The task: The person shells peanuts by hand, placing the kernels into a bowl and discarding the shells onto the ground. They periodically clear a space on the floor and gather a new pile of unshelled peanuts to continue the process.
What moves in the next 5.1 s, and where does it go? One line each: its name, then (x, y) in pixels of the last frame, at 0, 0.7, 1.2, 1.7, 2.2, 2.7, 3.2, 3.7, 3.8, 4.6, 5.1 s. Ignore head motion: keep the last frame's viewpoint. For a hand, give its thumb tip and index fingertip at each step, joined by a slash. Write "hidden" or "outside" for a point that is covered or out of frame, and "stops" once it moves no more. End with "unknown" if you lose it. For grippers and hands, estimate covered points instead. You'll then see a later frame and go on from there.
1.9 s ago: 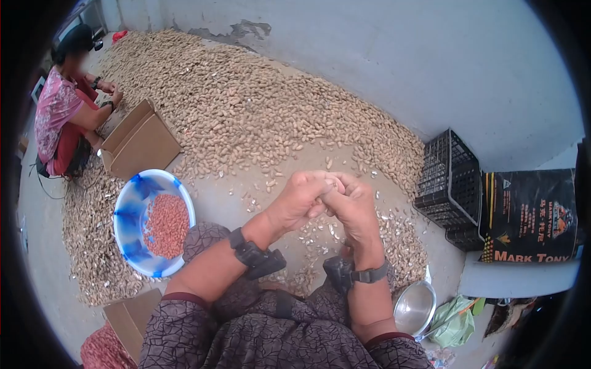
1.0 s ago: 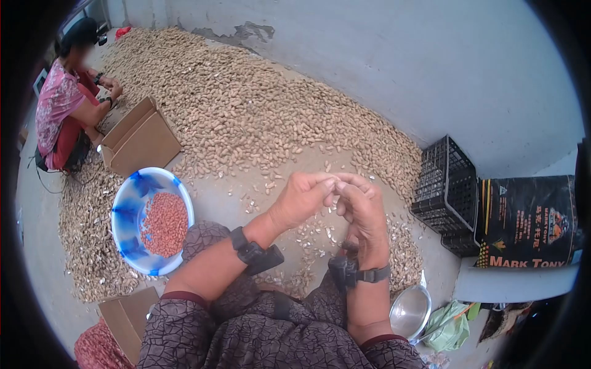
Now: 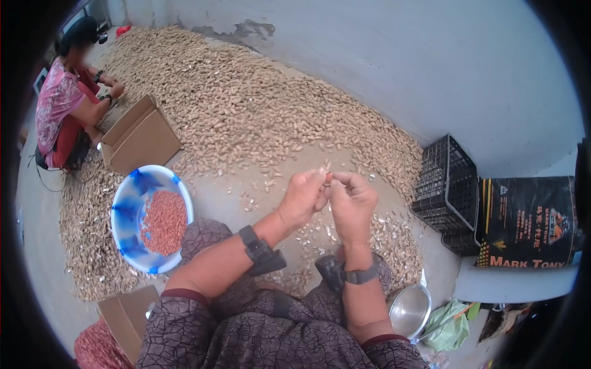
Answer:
peanut pod: (329, 179) (336, 197) hidden hidden hidden hidden hidden hidden hidden hidden hidden
peanut pod: hidden hidden hidden (335, 193) (327, 188) (325, 186) (327, 194) (329, 190) (328, 191) (338, 180) (331, 178)
left hand: (322, 167)/(331, 182) (326, 190)/(301, 213) (181, 165)/(171, 167) (324, 204)/(334, 193) (321, 193)/(322, 190) (321, 183)/(327, 185) (334, 198)/(349, 190) (338, 199)/(353, 181) (338, 201)/(353, 182) (337, 181)/(345, 175) (327, 174)/(339, 178)
right hand: (332, 184)/(331, 177) (339, 190)/(338, 199) (342, 174)/(340, 191) (357, 162)/(321, 181) (341, 165)/(312, 188) (331, 184)/(330, 183) (329, 194)/(323, 184) (332, 187)/(324, 182) (331, 190)/(324, 183) (339, 183)/(336, 187) (338, 178)/(334, 186)

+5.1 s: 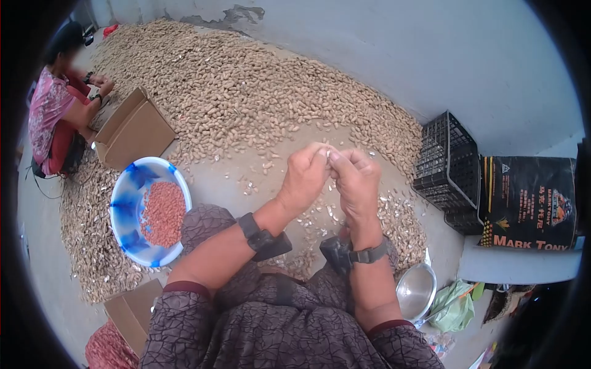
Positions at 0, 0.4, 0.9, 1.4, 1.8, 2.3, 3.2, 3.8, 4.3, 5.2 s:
peanut pod: (328, 154) (321, 159) (329, 164) (327, 166) hidden hidden hidden hidden hidden hidden
left hand: (324, 150)/(336, 154) (316, 147)/(324, 161) (324, 160)/(329, 164) (316, 170)/(325, 173) (286, 153)/(299, 146) (282, 153)/(294, 148) (201, 119)/(212, 117) (200, 145)/(214, 131) (173, 131)/(184, 134) (278, 142)/(276, 146)
right hand: (336, 153)/(331, 162) (327, 159)/(329, 167) (339, 157)/(335, 161) (331, 168)/(333, 164) (323, 207)/(330, 208) (413, 202)/(410, 201) (386, 255)/(393, 249) (380, 285)/(379, 281) (407, 261)/(409, 258) (394, 201)/(396, 201)

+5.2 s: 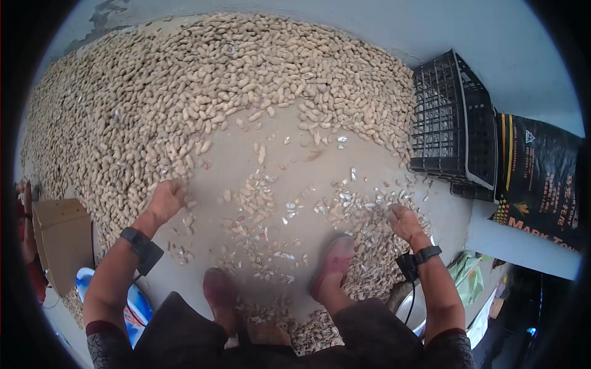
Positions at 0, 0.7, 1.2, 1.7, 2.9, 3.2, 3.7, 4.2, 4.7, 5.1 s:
heap of unshelled peanuts: (356, 92) (356, 92) (357, 96) (347, 96) (308, 88) (295, 109) (285, 104) (267, 112) (272, 130) (288, 149)
left hand: (184, 192)/(185, 196) (243, 119)/(242, 118) (244, 119)/(247, 110) (244, 117)/(245, 116) (248, 121)/(246, 113) (245, 116)/(245, 115) (246, 119)/(245, 117) (248, 126)/(245, 124) (246, 119)/(244, 119) (249, 115)/(245, 113)
right hand: (387, 216)/(389, 210) (402, 149)/(407, 145) (403, 139)/(408, 139) (352, 118)/(353, 108) (324, 87)/(316, 76) (355, 51)/(366, 47) (310, 48)/(315, 40) (282, 125)/(276, 125) (267, 64)/(267, 52) (270, 130)/(264, 119)

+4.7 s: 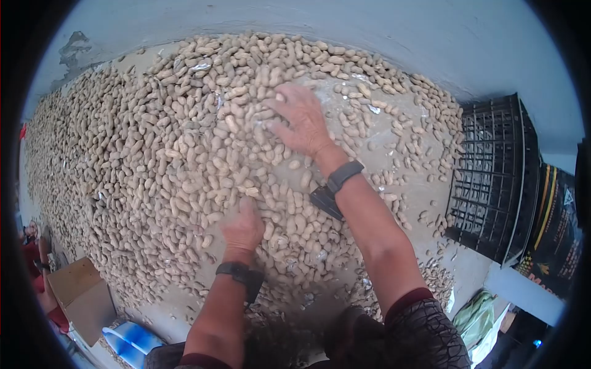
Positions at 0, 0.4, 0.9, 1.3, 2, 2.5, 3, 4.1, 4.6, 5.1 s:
heap of unshelled peanuts: (286, 212) (306, 244) (314, 243) (281, 265) (267, 285) (271, 300) (267, 310) stops
left hand: (252, 204)/(249, 204) (253, 204)/(249, 202) (265, 208)/(266, 197) (243, 247)/(250, 235) (168, 348)/(167, 339) (191, 355)/(192, 351) (200, 351)/(202, 347) unknown
right hand: (272, 127)/(270, 105) (282, 234)/(274, 218) (390, 202)/(394, 185) (299, 265)/(300, 249) (375, 242)/(386, 227) (321, 300)/(322, 280) (403, 303)/(404, 289) outside outside unknown

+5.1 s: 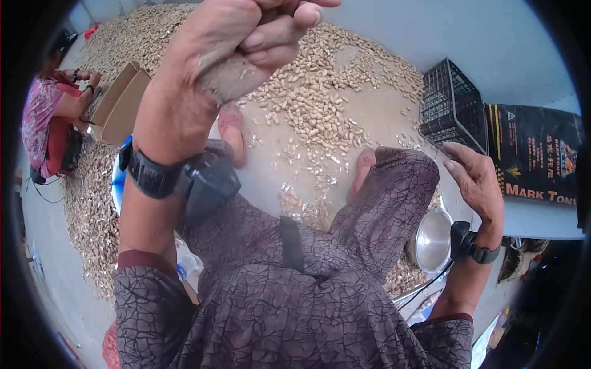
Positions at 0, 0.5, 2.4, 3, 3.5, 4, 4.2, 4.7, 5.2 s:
peanut pod: hidden hidden hidden hidden hidden hidden (316, 149) (350, 89) (377, 91)
left hand: outside/(334, 1) (260, 35)/(267, 37) unknown
right hand: (450, 165)/(449, 148) (398, 140)/(396, 120) (350, 189)/(350, 188) (319, 173)/(321, 169) (320, 181)/(323, 178) (317, 177)/(317, 175) (312, 148)/(313, 151) (355, 98)/(356, 92) (375, 95)/(374, 82)

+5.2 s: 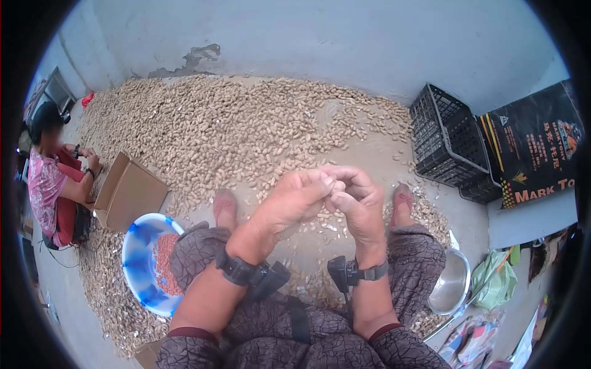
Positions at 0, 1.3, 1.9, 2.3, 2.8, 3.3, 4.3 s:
peanut pod: (335, 186) (336, 182) (334, 181) (344, 173) (355, 170) (357, 173) (344, 174)
left hand: (332, 178)/(341, 190) (330, 193)/(338, 174) (330, 182)/(329, 173) (340, 170)/(341, 166) (350, 166)/(356, 171) (353, 173)/(360, 171) (341, 172)/(351, 180)
right hand: (333, 193)/(332, 174) (350, 177)/(336, 185) (339, 183)/(329, 184) (348, 177)/(345, 179) (358, 174)/(355, 182) (358, 179)/(355, 186) (348, 179)/(352, 189)

